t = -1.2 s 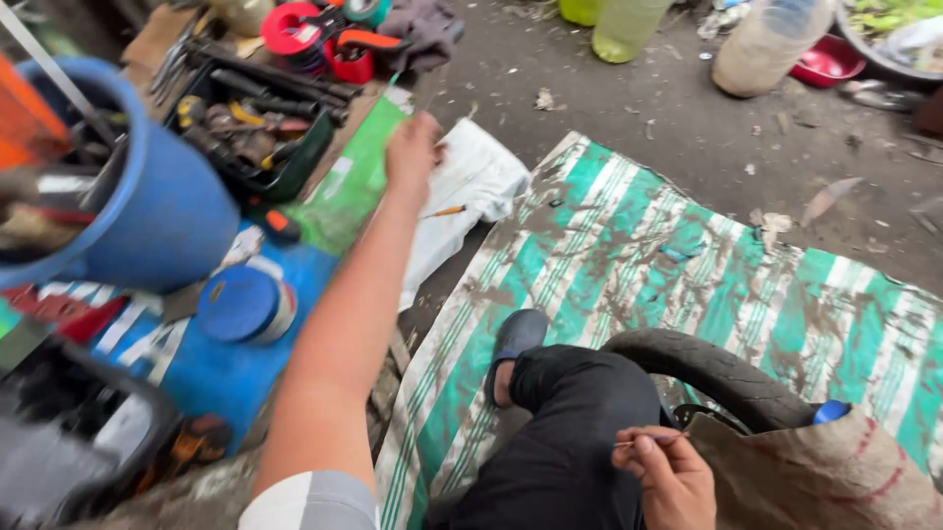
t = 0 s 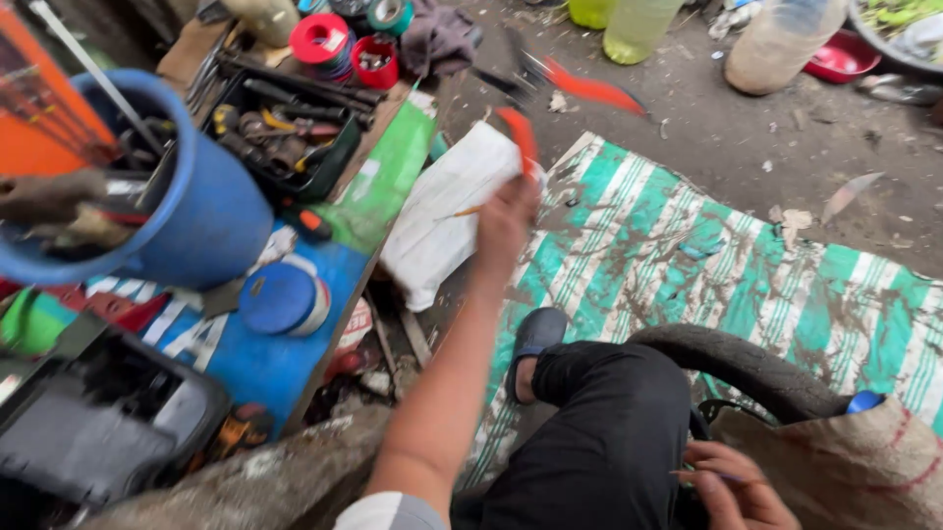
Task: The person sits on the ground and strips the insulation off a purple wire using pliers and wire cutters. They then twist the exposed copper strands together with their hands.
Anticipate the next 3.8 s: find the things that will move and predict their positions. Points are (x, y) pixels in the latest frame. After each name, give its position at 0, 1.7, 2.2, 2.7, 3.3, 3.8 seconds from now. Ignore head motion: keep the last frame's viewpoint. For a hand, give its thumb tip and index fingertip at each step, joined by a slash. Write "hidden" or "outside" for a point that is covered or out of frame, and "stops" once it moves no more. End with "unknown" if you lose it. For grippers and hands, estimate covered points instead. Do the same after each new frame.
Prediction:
orange-handled wire stripper: (536, 91) hidden hidden (677, 408) (689, 419) (549, 392)
short purple wire: (703, 473) hidden hidden hidden (695, 448) (572, 416)
left hand: (531, 189)/(539, 183) (333, 165)/(297, 151) (332, 198)/(273, 184) (299, 209)/(274, 200) (348, 288)/(308, 294) (397, 362)/(383, 368)

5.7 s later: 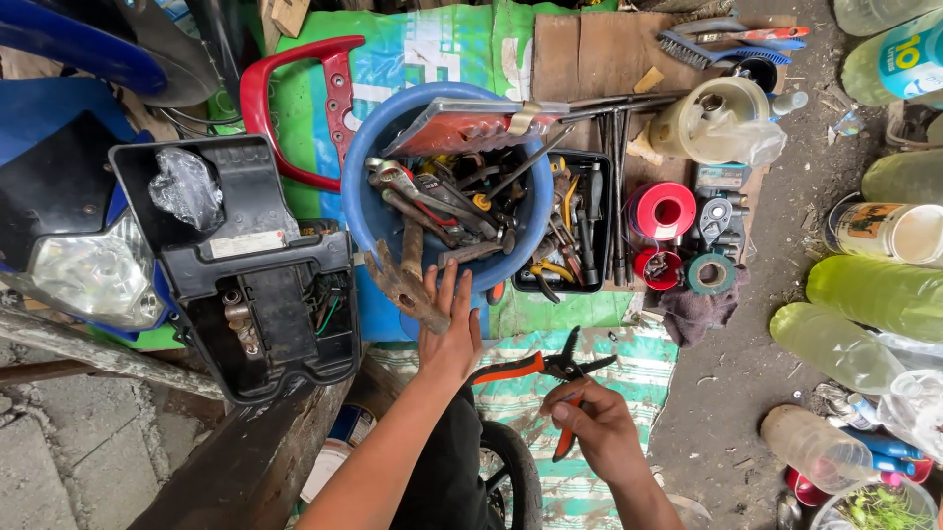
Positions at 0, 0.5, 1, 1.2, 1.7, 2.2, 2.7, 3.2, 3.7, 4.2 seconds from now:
orange-handled wire stripper: (553, 370) (611, 347) (576, 355) (568, 361) (566, 371) (557, 374) (559, 387) (570, 396) (559, 404) (546, 410)
short purple wire: (561, 400) (613, 383) (584, 392) (576, 399) (573, 405) (566, 410) (565, 420) (573, 428) (566, 437) (553, 443)
orange screwdriver set case: (479, 128) (479, 128) (479, 128) (479, 128) (479, 128) (440, 142) (546, 166) (553, 189) stops
red-and-black hand tool: (432, 205) (432, 205) (398, 206) (418, 226) (427, 230) (411, 193) stops
left hand: (475, 312)/(469, 272) (449, 340)/(451, 323) (369, 212)/(373, 200) (396, 286)/(405, 276) (416, 243)/(421, 241) (392, 162)/(382, 138) (506, 161)/(502, 149) (395, 115)/(397, 121) (387, 143)/(377, 145) (375, 140)/(359, 131)
right hand: (557, 408)/(550, 405) (619, 388)/(609, 378) (582, 397)/(572, 392) (573, 403)/(565, 398) (570, 414)/(561, 410) (559, 413)/(552, 413) (561, 425)/(554, 429) (570, 432)/(564, 432) (557, 447)/(553, 444) (545, 451)/(541, 448)

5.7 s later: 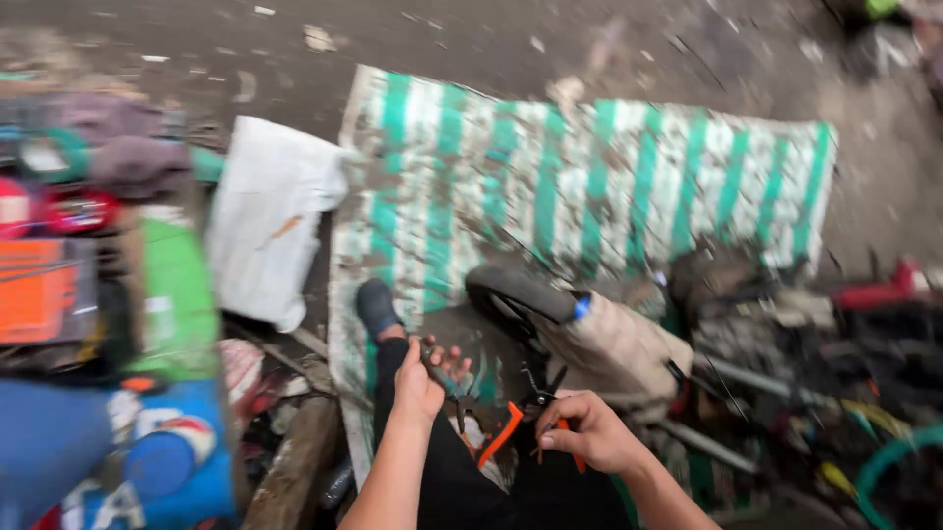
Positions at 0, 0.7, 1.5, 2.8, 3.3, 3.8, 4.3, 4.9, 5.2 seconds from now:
orange-handled wire stripper: (530, 412) (569, 319) (562, 364) (530, 420) (607, 412) (606, 404) (592, 397) (599, 516) (603, 499)
short purple wire: hidden (563, 353) (550, 393) (539, 426) (611, 437) (600, 419) (578, 414) (578, 408) (594, 421)
green-handled pliers: (446, 386) (467, 320) (475, 279) (504, 440) (492, 428) (502, 412) (497, 384) (526, 384) (540, 396)
left hand: (410, 335)/(427, 339) (467, 271)/(463, 287) (495, 233)/(493, 245) (507, 416)/(550, 391) (471, 417)/(494, 406) (498, 404)/(511, 412) (519, 408)/(515, 395) (546, 405)/(560, 384) (564, 421)/(571, 398)
right hand: (542, 442)/(542, 445) (559, 353)/(562, 354) (545, 391)/(548, 392) (532, 430)/(526, 428) (605, 443)/(599, 436) (596, 422)/(588, 413) (576, 417)/(570, 410) outside outside

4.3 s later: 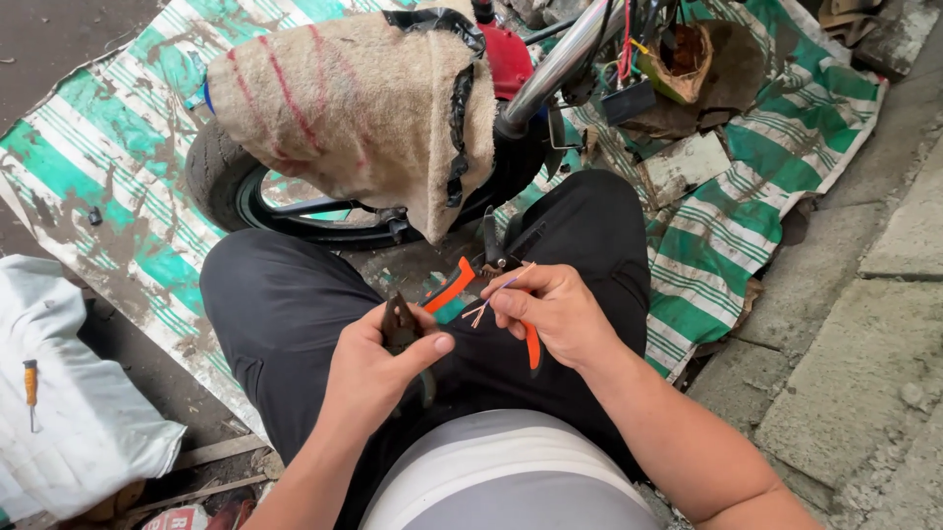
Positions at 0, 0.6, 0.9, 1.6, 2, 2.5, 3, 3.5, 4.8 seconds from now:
orange-handled wire stripper: (491, 271) (590, 349) (586, 327) stops
short purple wire: (498, 293) (493, 289) (517, 285) (480, 243) (459, 232) (457, 257) (460, 272) (434, 262) (303, 386)
green-handled pliers: (407, 346) (429, 319) (452, 315) (448, 292) (462, 322) (481, 346) (487, 339) (487, 347) (481, 309)
left hand: (444, 345)/(434, 336) (464, 317)/(459, 286) (490, 314)/(480, 287) (476, 276)/(464, 253) (455, 276)/(443, 251) (430, 284)/(426, 267) (439, 307)/(433, 293) (415, 295)/(406, 285) (290, 406)/(281, 391)
right hand: (497, 299)/(489, 297) (628, 355)/(617, 369) (613, 355)/(608, 364) (463, 359)/(508, 255) (488, 374)/(464, 302) (519, 404)/(480, 323) (510, 391)/(480, 319) (539, 415)/(470, 359) (520, 371)/(463, 320)

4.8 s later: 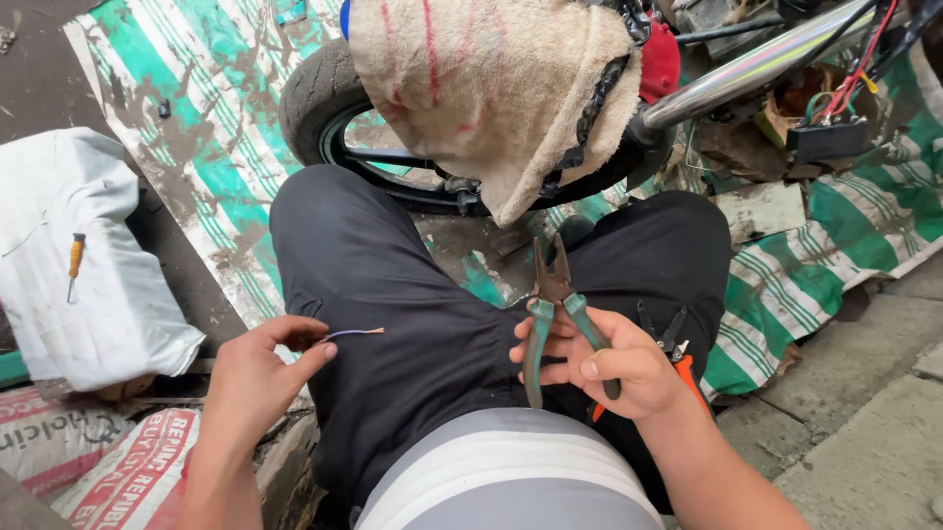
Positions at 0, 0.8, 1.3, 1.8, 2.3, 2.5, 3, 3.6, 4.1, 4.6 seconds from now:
short purple wire: (351, 333) (339, 342) (329, 350) stops
green-handled pliers: (556, 302) (576, 297) (525, 250) (501, 231) (532, 228) (544, 218) (514, 251) (505, 261) (508, 276) (501, 264)
beige towel with red stripes: (494, 91) (477, 95) (459, 131) (475, 112) (482, 115) (481, 117) (483, 115) (483, 109) stops
left hand: (329, 349)/(323, 332) (430, 157)/(404, 142) (397, 206)/(441, 191) (414, 210)/(446, 202) (437, 228)/(454, 203) (449, 232)/(465, 206) (483, 244)/(492, 217) (493, 256)/(492, 223) (492, 220)/(490, 199) (383, 162)/(420, 152)
right hand: (584, 375)/(532, 308) (608, 373)/(542, 291) (546, 318)/(511, 253) (553, 296)/(546, 262) (565, 301)/(565, 261) (547, 279)/(561, 258) (521, 303)/(510, 286) (532, 332)/(518, 309) (519, 304)/(500, 286) (530, 335)/(508, 309)

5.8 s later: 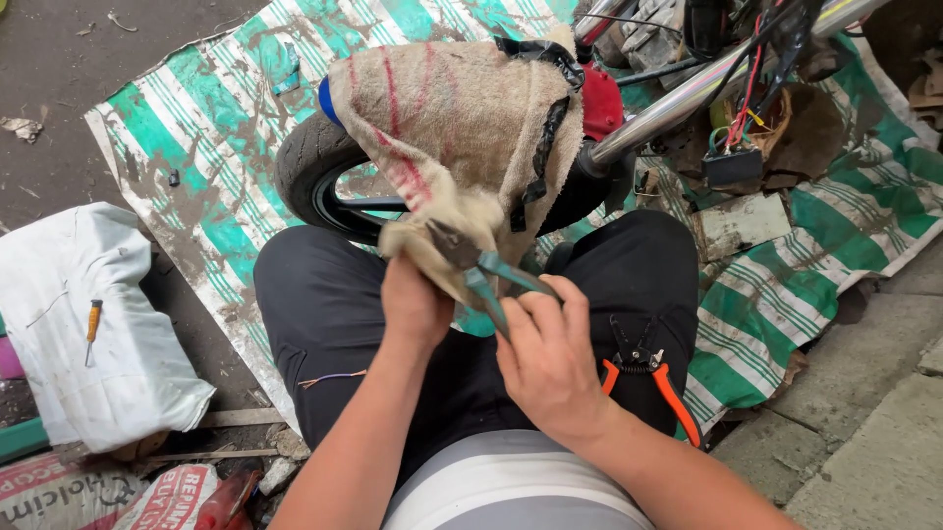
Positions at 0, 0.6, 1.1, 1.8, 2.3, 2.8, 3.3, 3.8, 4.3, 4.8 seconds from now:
green-handled pliers: (480, 269) (489, 294) (499, 283) (487, 289) (478, 297) (485, 303) (493, 276) (489, 277) (476, 300) (490, 289)
left hand: (437, 245)/(458, 247) (468, 265)/(474, 251) (392, 227)/(427, 213) (467, 252)/(467, 239) (462, 237)/(467, 229) (493, 281)/(479, 258) (470, 266)/(470, 250) (465, 248)/(469, 238) (464, 254)/(463, 240) (424, 294)/(419, 279)
right hand: (498, 329)/(497, 298) (490, 344)/(484, 309) (509, 345)/(508, 316) (517, 356)/(509, 352) (531, 323)/(532, 360) (529, 312)/(538, 350) (543, 298)/(551, 337) (541, 296)/(548, 339) (514, 325)/(529, 361) (532, 316)/(548, 356)

